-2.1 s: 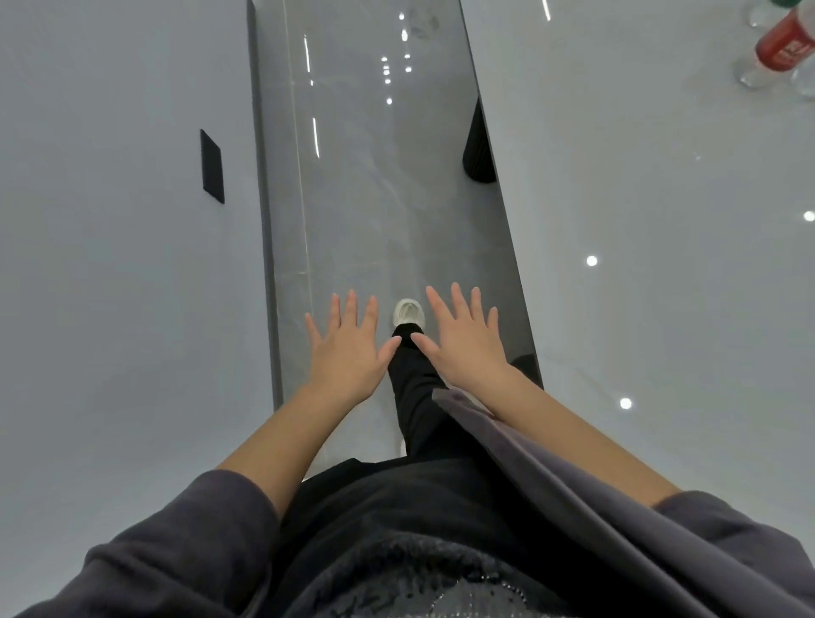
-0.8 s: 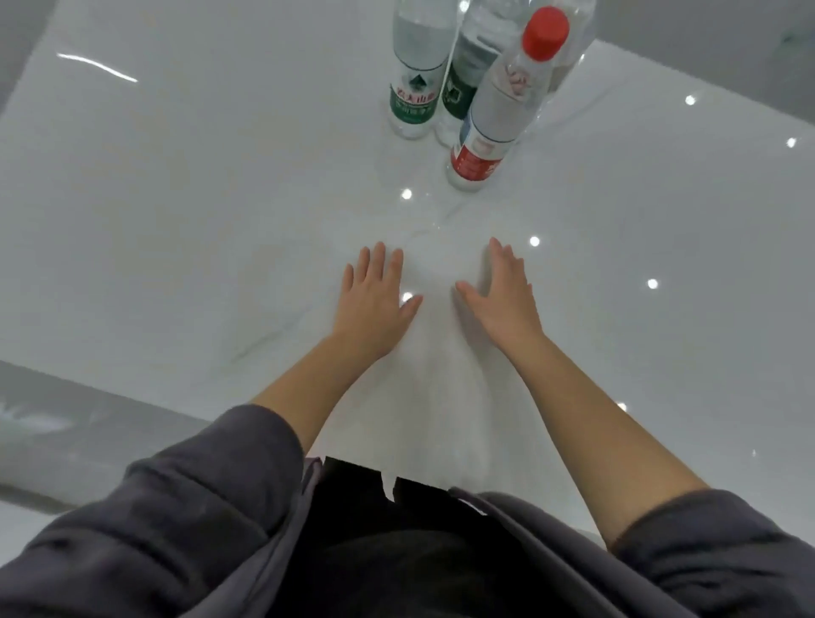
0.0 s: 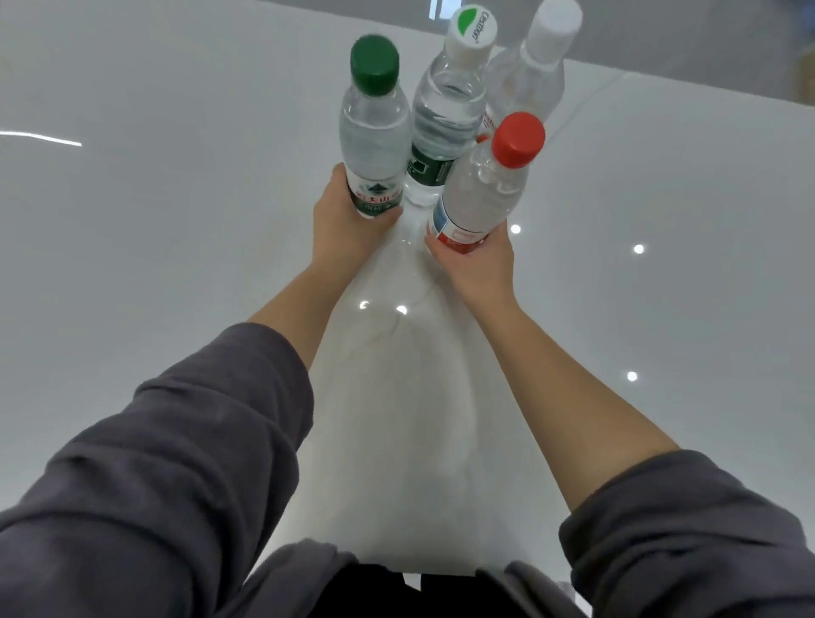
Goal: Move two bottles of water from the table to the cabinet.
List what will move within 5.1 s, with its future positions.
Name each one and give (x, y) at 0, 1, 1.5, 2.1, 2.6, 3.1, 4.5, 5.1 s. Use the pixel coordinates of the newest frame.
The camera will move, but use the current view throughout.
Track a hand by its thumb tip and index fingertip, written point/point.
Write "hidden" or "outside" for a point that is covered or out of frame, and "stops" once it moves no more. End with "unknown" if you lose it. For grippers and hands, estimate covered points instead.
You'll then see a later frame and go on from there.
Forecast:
green-capped water bottle: (376, 138) (550, 513) outside outside hidden hidden hidden hidden
red-capped water bottle: (481, 191) (628, 580) outside outside hidden hidden hidden hidden
left hand: (401, 207)/(368, 178) (562, 570)/(568, 524) outside outside unknown
right hand: (430, 240)/(468, 212) (557, 556)/(585, 568) outside outside unknown

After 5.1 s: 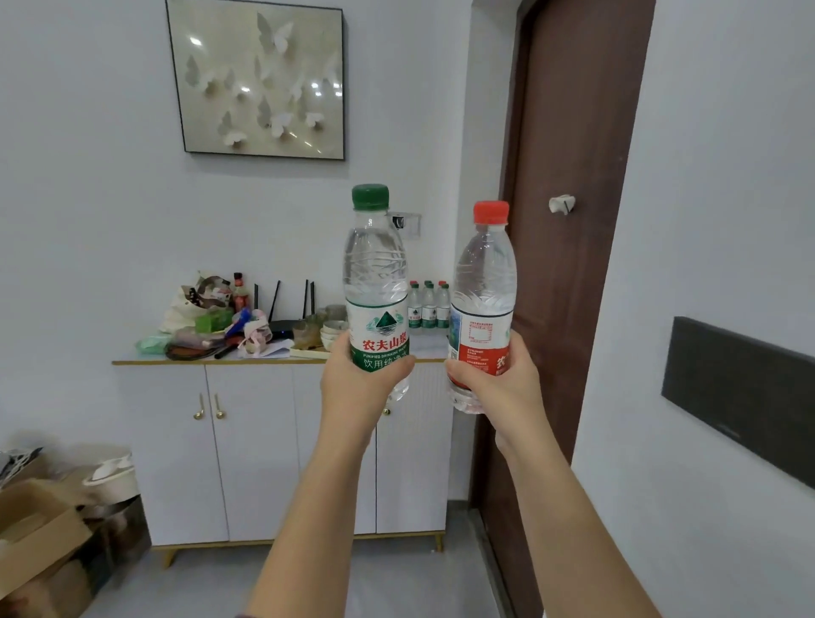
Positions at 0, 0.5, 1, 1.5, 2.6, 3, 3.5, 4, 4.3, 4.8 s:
green-capped water bottle: (377, 293) (371, 284) (399, 275) (415, 283) (425, 309) stops
red-capped water bottle: (483, 310) (448, 293) (462, 280) (463, 286) (445, 315) stops
left hand: (415, 362)/(384, 331) (395, 329)/(376, 310) (415, 307)/(402, 294) (428, 309)/(416, 300) (432, 330)/(428, 318) (433, 336)/(429, 325) (434, 337)/(427, 329) (435, 335)/(428, 327) (435, 336)/(421, 327) (431, 347)/(413, 348)
right hand: (445, 362)/(481, 322) (419, 328)/(448, 303) (441, 304)/(460, 288) (448, 308)/(462, 295) (437, 337)/(445, 328) (438, 336)/(446, 325) (439, 335)/(445, 326) (439, 335)/(444, 326) (439, 337)/(448, 333) (434, 347)/(438, 337)

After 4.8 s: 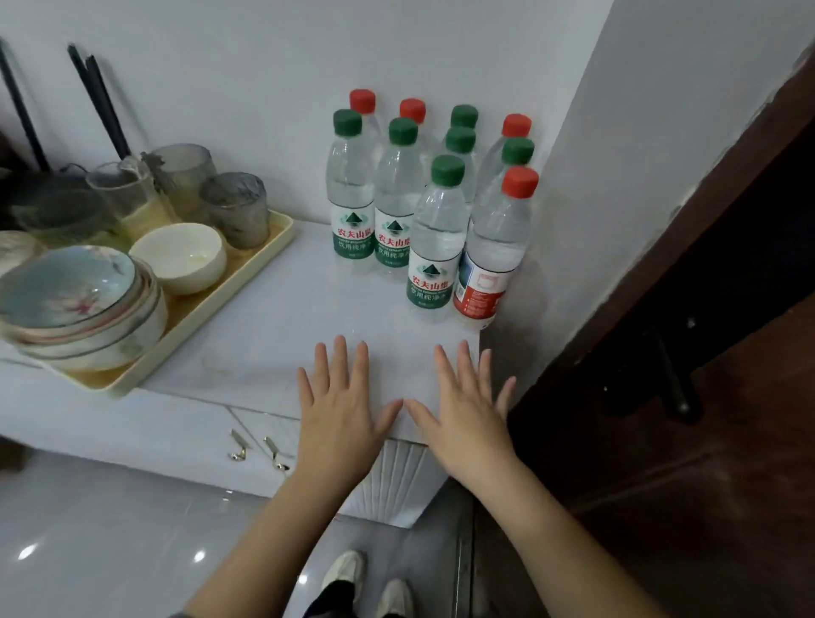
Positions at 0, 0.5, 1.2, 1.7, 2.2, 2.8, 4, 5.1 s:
left hand: (398, 393)/(357, 356) (283, 524)/(230, 476) outside outside unknown
right hand: (407, 392)/(440, 339) (292, 516)/(302, 429) outside outside outside unknown

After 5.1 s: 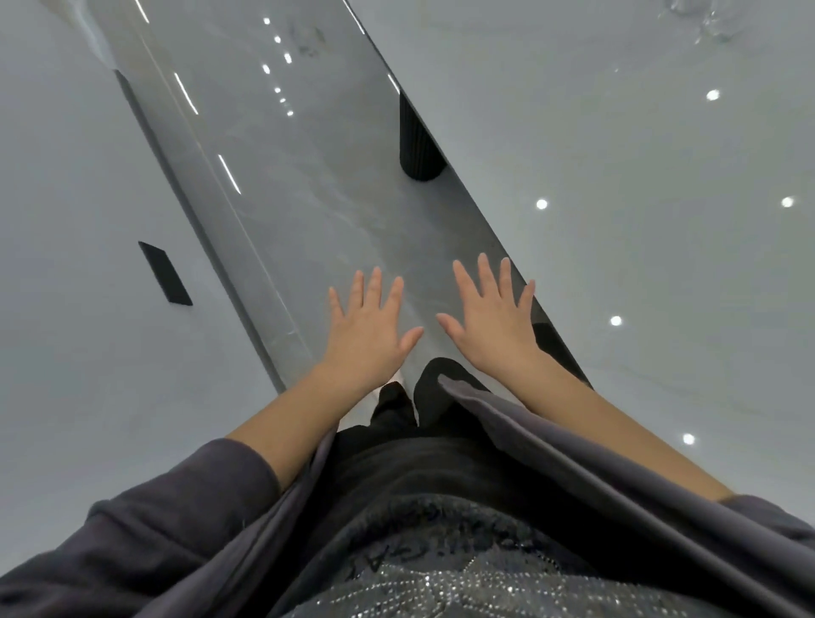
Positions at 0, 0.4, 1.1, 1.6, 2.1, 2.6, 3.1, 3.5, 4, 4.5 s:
C'estbon bottle with dark green label: (685, 6) (685, 6) (685, 6) (727, 7) (678, 44) (588, 150) (509, 310) (540, 512) hidden hidden
white-capped bottle with red and white label: (722, 18) (722, 18) (722, 18) outside (748, 33) (617, 175) (491, 377) (454, 596) hidden hidden
left hand: (421, 322)/(396, 271) (455, 203)/(443, 158) (576, 50)/(590, 10) (684, 6)/outside (666, 18)/outside (586, 123)/(613, 111) (482, 292)/(525, 291) (465, 470)/(534, 485) unknown
right hand: (441, 309)/(462, 256) (484, 200)/(517, 162) (626, 58)/(681, 52) (712, 8)/(764, 9) outside/(706, 23) (599, 102)/(597, 160) (480, 313)/(488, 345) (447, 477)/(463, 540) unknown

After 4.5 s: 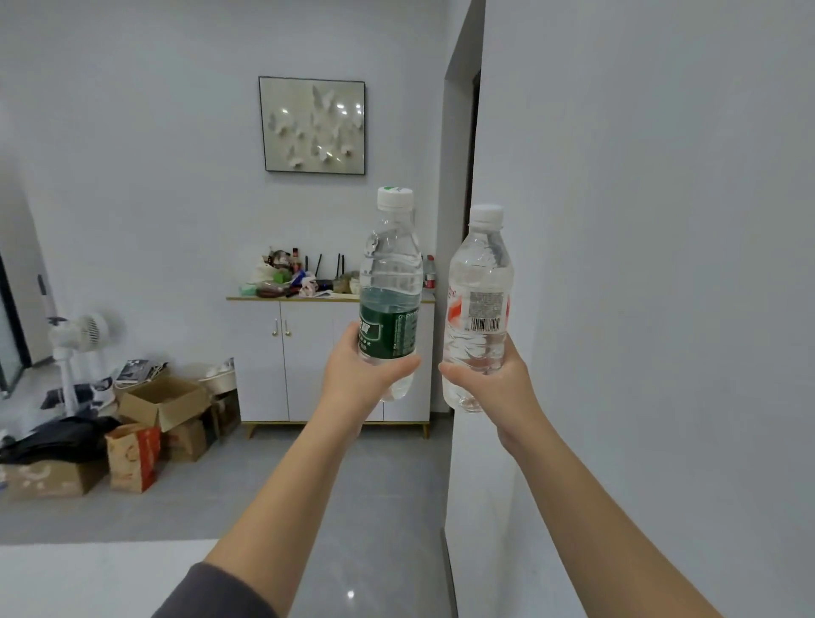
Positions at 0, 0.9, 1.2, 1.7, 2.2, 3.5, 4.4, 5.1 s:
C'estbon bottle with dark green label: (390, 293) (369, 263) (380, 248) (379, 245) (371, 239) (396, 248) (397, 271) (400, 271)
white-capped bottle with red and white label: (478, 310) (438, 278) (433, 259) (427, 254) (414, 249) (420, 256) (414, 279) (412, 277)
left hand: (420, 359)/(394, 324) (392, 311)/(375, 289) (397, 289)/(382, 272) (394, 276)/(381, 263) (382, 266)/(374, 256) (403, 268)/(396, 261) (402, 288)/(397, 283) (403, 289)/(397, 284)
right hand: (439, 367)/(465, 329) (412, 317)/(431, 291) (412, 291)/(429, 268) (412, 278)/(426, 263) (402, 270)/(413, 257) (411, 271)/(418, 263) (406, 291)/(414, 286) (407, 288)/(417, 284)

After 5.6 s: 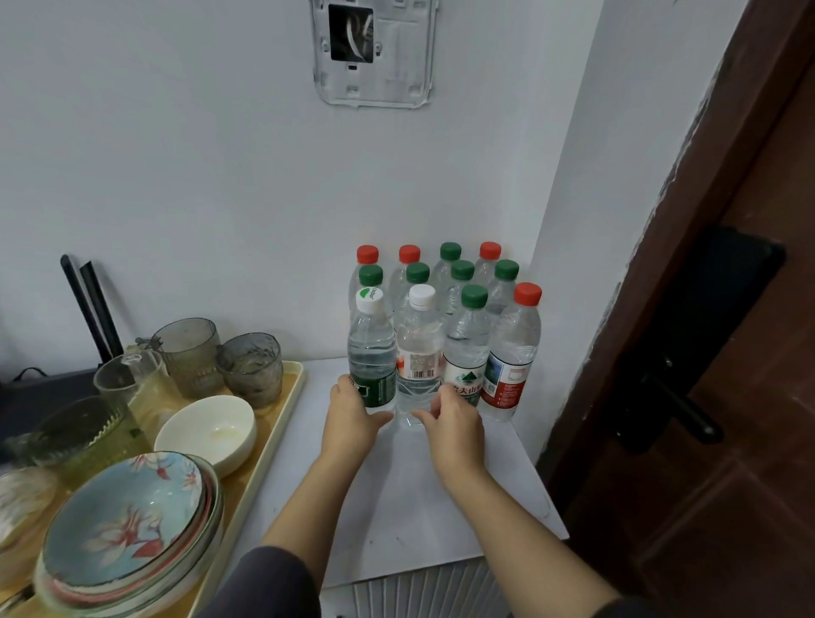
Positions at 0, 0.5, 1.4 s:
C'estbon bottle with dark green label: (372, 354) (379, 370) (379, 370)
left hand: (391, 414)/(362, 386) (407, 351)/(349, 274) (428, 360)/(408, 275)
right hand: (415, 409)/(436, 411) (428, 362)/(454, 307) (429, 360)/(432, 270)

